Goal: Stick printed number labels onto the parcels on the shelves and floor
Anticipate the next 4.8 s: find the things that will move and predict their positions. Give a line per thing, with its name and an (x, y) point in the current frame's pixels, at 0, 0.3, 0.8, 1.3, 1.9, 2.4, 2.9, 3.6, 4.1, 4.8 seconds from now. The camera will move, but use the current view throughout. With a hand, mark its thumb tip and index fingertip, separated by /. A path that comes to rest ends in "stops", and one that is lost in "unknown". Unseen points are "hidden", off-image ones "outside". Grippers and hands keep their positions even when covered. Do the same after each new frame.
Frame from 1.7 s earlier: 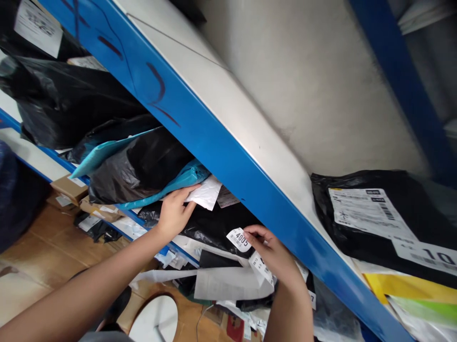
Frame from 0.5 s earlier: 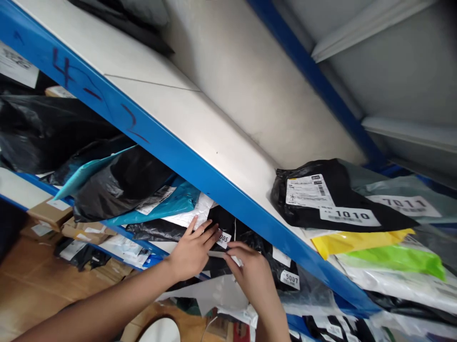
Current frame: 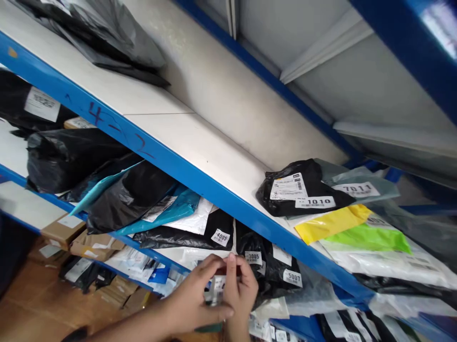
strip of number labels: (216, 289) (199, 293) (181, 273) (175, 272) (168, 246) (156, 266) (96, 231) (113, 217) (119, 215) (46, 230)
number label 4006: hidden hidden (191, 237) (200, 222) hidden hidden hidden hidden hidden hidden
number label 4007: hidden hidden (185, 255) (184, 250) (178, 215) (185, 218) stops
number label 4008: hidden hidden (181, 273) (178, 266) (175, 228) (168, 245) (111, 205) (117, 189) (116, 185) hidden
number label 4009: hidden hidden (177, 290) (169, 287) (169, 244) (157, 264) (96, 224) (110, 203) (116, 198) (47, 208)
number label 4010: hidden hidden (174, 300) (163, 302) (166, 255) (146, 286) (89, 245) (113, 217) (118, 214) (48, 230)
number label 4011: hidden hidden hidden hidden (162, 266) hidden hidden (114, 231) (121, 231) (38, 251)
white mailer bag: (194, 219) (194, 219) (194, 219) (204, 206) (199, 212) stops
glossy black parcel bag: (129, 198) (129, 198) (129, 198) (129, 198) (129, 198) (129, 198) (148, 184) (154, 196) (154, 196) (127, 197)
left hand: (227, 304)/(231, 261) (210, 271)/(206, 285) (190, 233)/(186, 245) (187, 240)/(178, 248) (178, 206)/(170, 220) (170, 236)/(156, 249) (105, 198)/(115, 200) unknown
right hand: (233, 259)/(225, 267) (217, 267)/(213, 267) (197, 234)/(192, 238) (200, 219)/(198, 209) (183, 210)/(183, 213) (189, 216)/(185, 218) (115, 186)/(111, 194) (112, 178)/(117, 182) (127, 180)/(124, 181) (118, 214)/(109, 197)

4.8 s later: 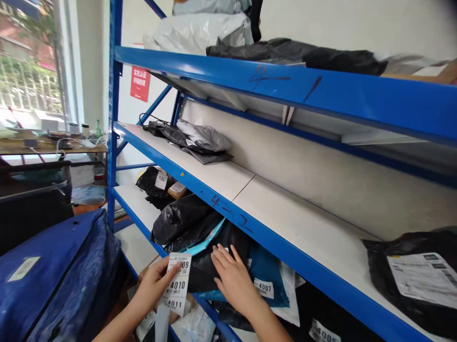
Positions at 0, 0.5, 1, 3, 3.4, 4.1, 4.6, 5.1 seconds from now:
strip of number labels: (177, 284) (189, 275) (192, 270) (164, 237) (171, 239) (193, 262) (169, 231) (169, 230)
number label 4009: (181, 265) (197, 260) (203, 247) (214, 256) stops
number label 4010: (178, 285) (189, 274) (196, 259) hidden (178, 230) (205, 238) (210, 248) hidden
number label 4011: (174, 304) (182, 289) (190, 274) hidden (173, 241) (201, 249) (174, 226) (178, 223)
glossy black parcel bag: (218, 258) (234, 251) stops
light blue flat mailer: (204, 244) (198, 246) (192, 249) (206, 265) (196, 267) stops
left hand: (181, 264)/(183, 270) (199, 254)/(199, 266) unknown
right hand: (214, 277)/(207, 257) (212, 248)/(203, 246) (207, 243)/(205, 246) (190, 265)/(184, 286) (184, 242)/(191, 230) (212, 237)/(207, 239) (214, 251)/(207, 247) (184, 217)/(183, 217)

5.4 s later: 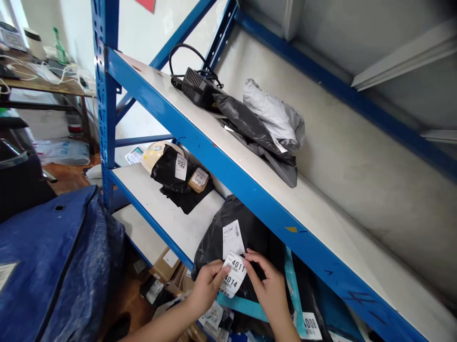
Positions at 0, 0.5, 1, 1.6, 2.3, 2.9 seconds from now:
strip of number labels: (233, 276) (232, 273) (231, 270) (230, 290) (223, 308) (214, 294)
number label 4011: (237, 265) (236, 261) (236, 258) (236, 265) (238, 260) (231, 254)
left hand: (231, 265)/(226, 285) (232, 254)/(224, 264) (226, 243)/(231, 259) (238, 274)/(217, 277) (230, 296)/(221, 296) (215, 276)/(206, 284)
right hand: (247, 262)/(244, 259) (245, 264)/(244, 265) (246, 261)/(241, 263) (244, 261)/(243, 268) (245, 250)/(264, 233) (266, 305)/(264, 292)

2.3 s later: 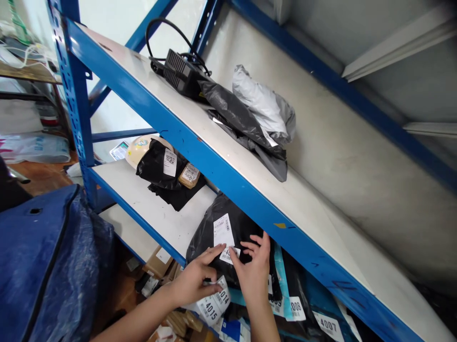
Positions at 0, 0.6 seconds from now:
strip of number labels: (215, 302) (206, 290)
number label 4011: (230, 255) (222, 249)
left hand: (221, 290)/(213, 291) (206, 272)/(197, 281)
right hand: (236, 245)/(255, 228) (256, 297)/(254, 285)

